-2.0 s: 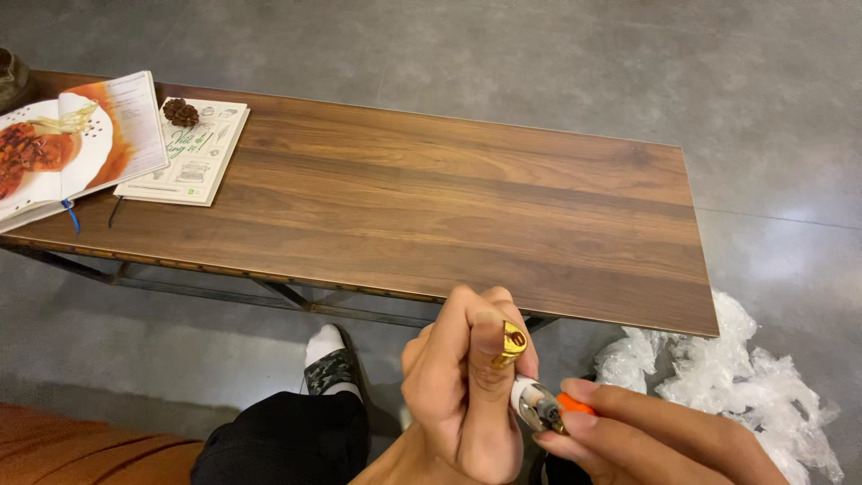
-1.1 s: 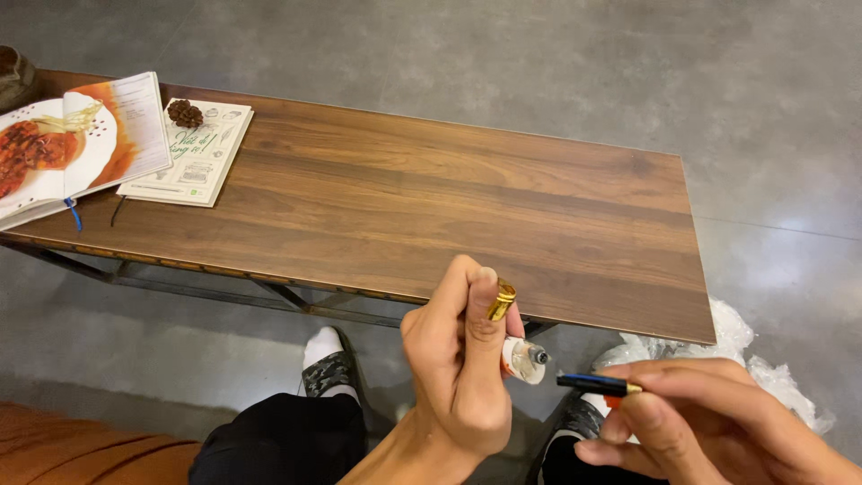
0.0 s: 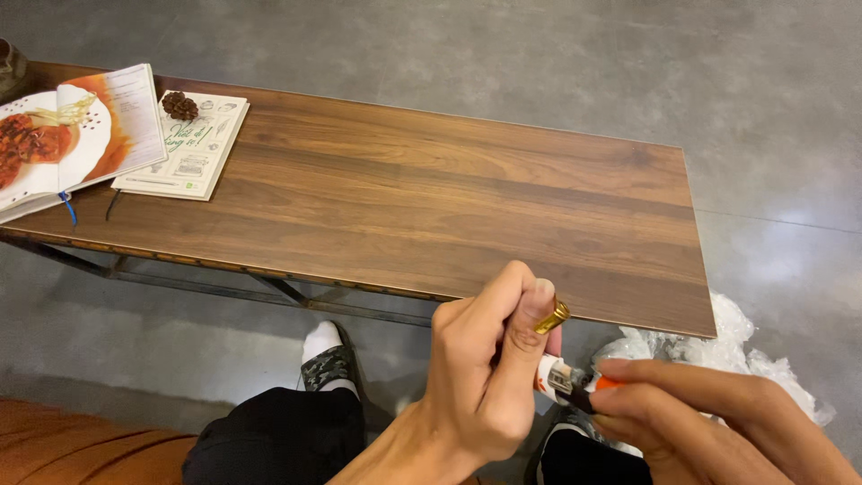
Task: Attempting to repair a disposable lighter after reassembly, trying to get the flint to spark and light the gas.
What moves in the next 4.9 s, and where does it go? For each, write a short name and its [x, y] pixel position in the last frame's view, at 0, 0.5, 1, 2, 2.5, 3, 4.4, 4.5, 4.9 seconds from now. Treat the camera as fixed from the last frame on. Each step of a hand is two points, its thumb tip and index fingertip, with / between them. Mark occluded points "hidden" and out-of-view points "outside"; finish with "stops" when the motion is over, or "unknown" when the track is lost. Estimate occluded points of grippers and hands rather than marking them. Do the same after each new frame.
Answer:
white disposable lighter body: [550, 376] [547, 374] [549, 380] [538, 362] [542, 365] [542, 365] [536, 360] [534, 360] [546, 365]
gold metal lighter hood: [552, 317] [551, 316] [555, 309] [533, 292] [539, 298] [540, 299] [527, 297] [524, 294] [543, 309]
black piezo igniter: [579, 399] [573, 389] [574, 404] [584, 386] [584, 385] [577, 386] [564, 370] [557, 374] [573, 371]
left hand: [541, 297]/[548, 350] [544, 293]/[544, 352] [547, 288]/[544, 344] [519, 275]/[535, 334] [526, 281]/[535, 332] [526, 281]/[538, 336] [511, 286]/[521, 327] [505, 281]/[520, 325] [527, 298]/[536, 331]
right hand: [605, 448]/[590, 388] [610, 435]/[607, 388] [598, 419]/[606, 386] [609, 405]/[613, 380] [601, 392]/[611, 373] [600, 392]/[604, 375] [582, 362]/[575, 358] [585, 369]/[564, 371] [582, 366]/[588, 379]

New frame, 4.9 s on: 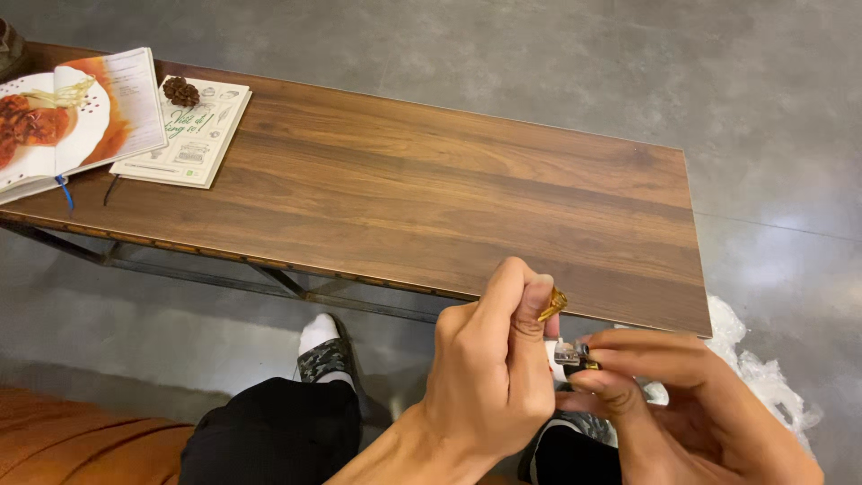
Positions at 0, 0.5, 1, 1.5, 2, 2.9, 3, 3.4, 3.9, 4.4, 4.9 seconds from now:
white disposable lighter body: [554, 360] [543, 342] [542, 331] [545, 334] [532, 317] [548, 346] [550, 347] [552, 343] [561, 333] [560, 332] [563, 341]
gold metal lighter hood: [552, 304] [534, 291] [530, 279] [533, 287] [523, 270] [554, 301] [558, 302] [557, 294] [555, 280] [555, 282] [563, 286]
orange lighter push button: hidden hidden hidden hidden [614, 318] [577, 336] [578, 337] [576, 334] [587, 328] stops
black piezo igniter: [579, 366] [558, 346] [557, 333] [555, 331] [552, 306] hidden hidden hidden hidden hidden hidden
left hand: [537, 293]/[543, 326] [521, 271]/[531, 322] [517, 264]/[531, 315] [517, 273]/[531, 326] [514, 263]/[526, 305] [551, 289]/[539, 334] [554, 288]/[548, 333] [553, 280]/[556, 327] [545, 271]/[552, 311] [544, 273]/[551, 310] [553, 272]/[564, 321]
right hand: [588, 362]/[593, 375] [581, 348]/[568, 372] [580, 339]/[584, 324] [579, 323]/[569, 333] [638, 327]/[618, 309] [581, 331]/[586, 323] [579, 334]/[586, 323] [574, 331]/[587, 320] [580, 335]/[599, 323] [579, 341]/[597, 319] [582, 340]/[606, 326]

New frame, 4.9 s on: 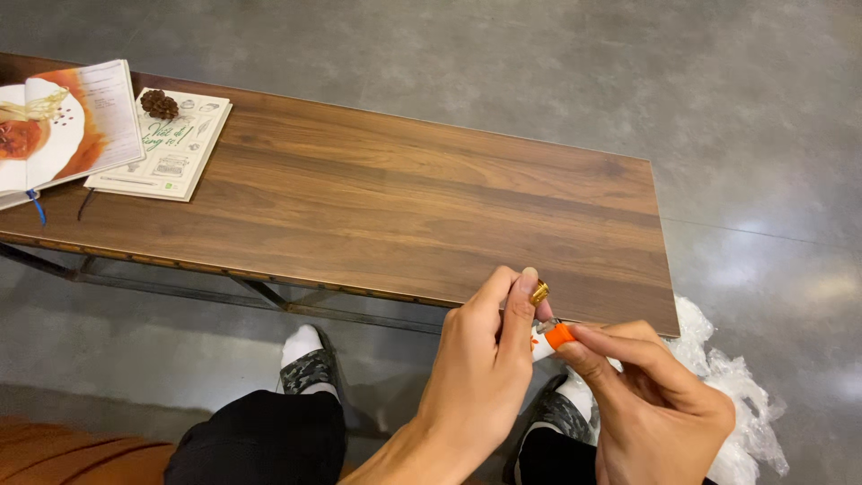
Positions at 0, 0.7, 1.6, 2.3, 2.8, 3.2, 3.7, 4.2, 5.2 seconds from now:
white disposable lighter body: [540, 345] [531, 364] [533, 357] [542, 351] [527, 331] [529, 367] [531, 362] [547, 350] [542, 315]
gold metal lighter hood: [539, 292] [554, 316] [551, 309] [548, 299] [525, 285] [553, 328] [599, 313] [603, 305] [613, 302]
orange lighter push button: [560, 335] [554, 345] [557, 344] [570, 345] [580, 314] [570, 352] [596, 328] [598, 321] [607, 321]
black piezo igniter: hidden hidden hidden hidden [547, 323] [558, 356] [560, 343] [570, 324] hidden
left hand: [529, 279]/[541, 325] [558, 315]/[544, 357] [556, 293]/[576, 333] [546, 284]/[551, 333] [520, 273]/[537, 317] [561, 336]/[559, 368] [561, 307]/[570, 360] [566, 308]/[581, 333] [563, 316]/[600, 331]
right hand: [558, 344]/[580, 329] [554, 358]/[563, 352] [568, 359]/[572, 339] [584, 360]/[589, 343] [595, 309]/[594, 300] [567, 336]/[552, 312] [604, 323]/[594, 307] [610, 316]/[599, 293] [622, 314]/[610, 291]

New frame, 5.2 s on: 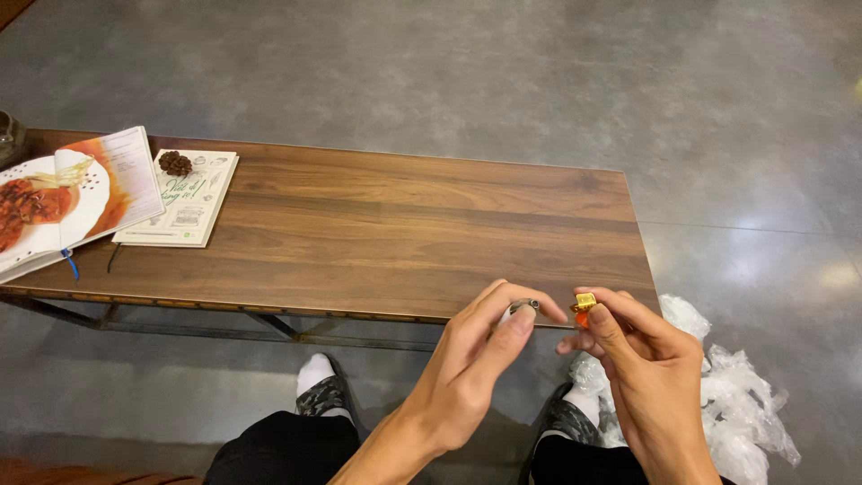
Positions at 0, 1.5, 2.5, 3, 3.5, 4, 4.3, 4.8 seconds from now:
white disposable lighter body: [512, 315] [522, 338] [531, 341] [529, 336] [536, 343] stops
gold metal lighter hood: [585, 302] [559, 325] [557, 330] [564, 322] [563, 323] [561, 321] [556, 326] [550, 325]
left hand: [526, 314]/[562, 325] [551, 328]/[543, 345] [554, 354]/[536, 340] [554, 342]/[545, 330] [560, 356]/[576, 313] [556, 359]/[581, 316] [556, 360]/[584, 318] [556, 355]/[584, 329]
right hand: [593, 311]/[582, 292] [572, 325]/[566, 310] [562, 341]/[558, 330] [567, 336]/[568, 325] [574, 327]/[572, 313] [578, 324]/[583, 329] [571, 327]/[576, 336] [560, 332]/[566, 344]

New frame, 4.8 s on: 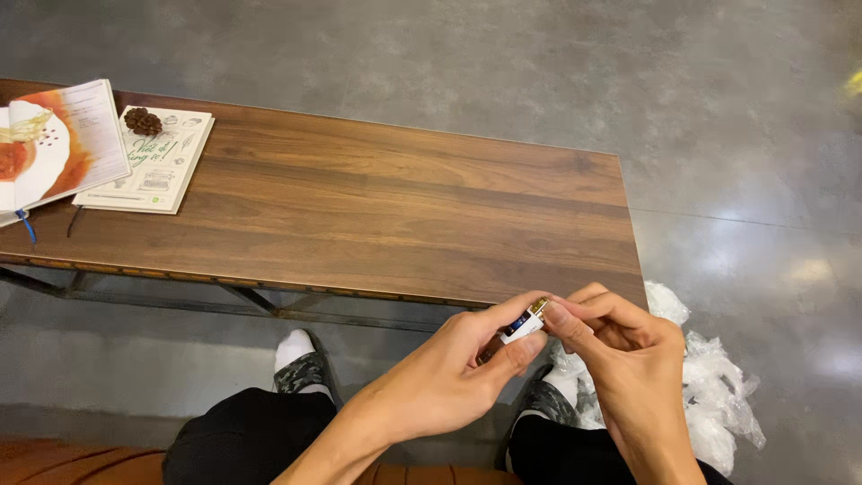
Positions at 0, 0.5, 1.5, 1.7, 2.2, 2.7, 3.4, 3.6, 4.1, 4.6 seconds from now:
white disposable lighter body: [521, 327] [528, 318] [514, 302] [513, 303] [527, 310] [517, 319] [533, 317] [524, 320] [527, 322] [525, 313]
gold metal lighter hood: [539, 307] [554, 300] [528, 274] [527, 276] [538, 288] [547, 297] [543, 298] [549, 313] [543, 302] [536, 290]
orange lighter push button: hidden hidden [563, 295] [556, 293] [552, 289] [557, 303] [556, 307] [562, 321] [553, 314] [546, 302]
left hand: [544, 338]/[574, 312] [540, 332]/[544, 300] [516, 287]/[528, 269] [515, 292]/[527, 285] [527, 299]/[525, 303] [540, 307]/[521, 319] [534, 315]/[527, 313] [537, 321]/[546, 311] [532, 308]/[537, 311] [526, 298]/[528, 307]
right hand: [548, 314]/[554, 326] [564, 307]/[563, 308] [569, 301]/[569, 284] [561, 308]/[572, 287] [549, 309]/[560, 293] [556, 306]/[565, 305] [558, 312]/[567, 312] [570, 320]/[578, 337] [560, 310]/[573, 342] [551, 318]/[565, 313]

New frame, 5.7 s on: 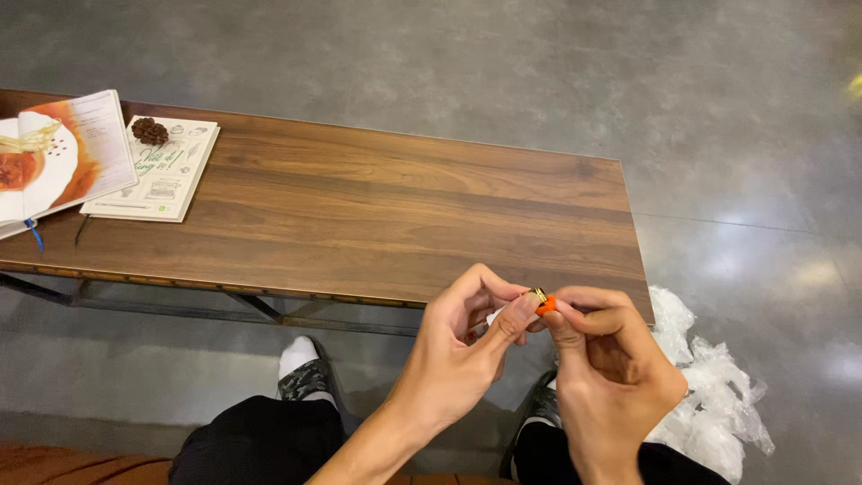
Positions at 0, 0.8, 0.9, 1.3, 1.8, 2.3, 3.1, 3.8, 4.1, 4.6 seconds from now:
white disposable lighter body: [501, 318] [502, 316] [504, 317] [523, 314] [525, 313] [507, 314] [534, 318] [530, 310] [532, 309] [544, 309]
gold metal lighter hood: [537, 295] [539, 299] [545, 299] [529, 289] [526, 294] [509, 280] [535, 299] [537, 292] [537, 291] [549, 290]
orange lighter push button: [547, 306] [542, 312] [545, 312] [539, 297] [536, 301] [515, 291] [545, 301] [546, 294] [548, 292] hidden
left hand: [531, 303]/[520, 313] [534, 306]/[522, 313] [535, 306]/[524, 315] [524, 305]/[507, 311] [523, 296]/[532, 294] [502, 277]/[511, 301] [533, 311]/[541, 296] [532, 322]/[534, 273] [531, 321]/[535, 275] [543, 328]/[542, 271]
right hand: [548, 309]/[558, 326] [547, 312]/[554, 334] [541, 317]/[558, 323] [537, 310]/[518, 278] [521, 322]/[544, 282] [527, 318]/[538, 274] [560, 284]/[522, 311] [552, 288]/[549, 316] [556, 290]/[547, 312] [566, 270]/[544, 310]

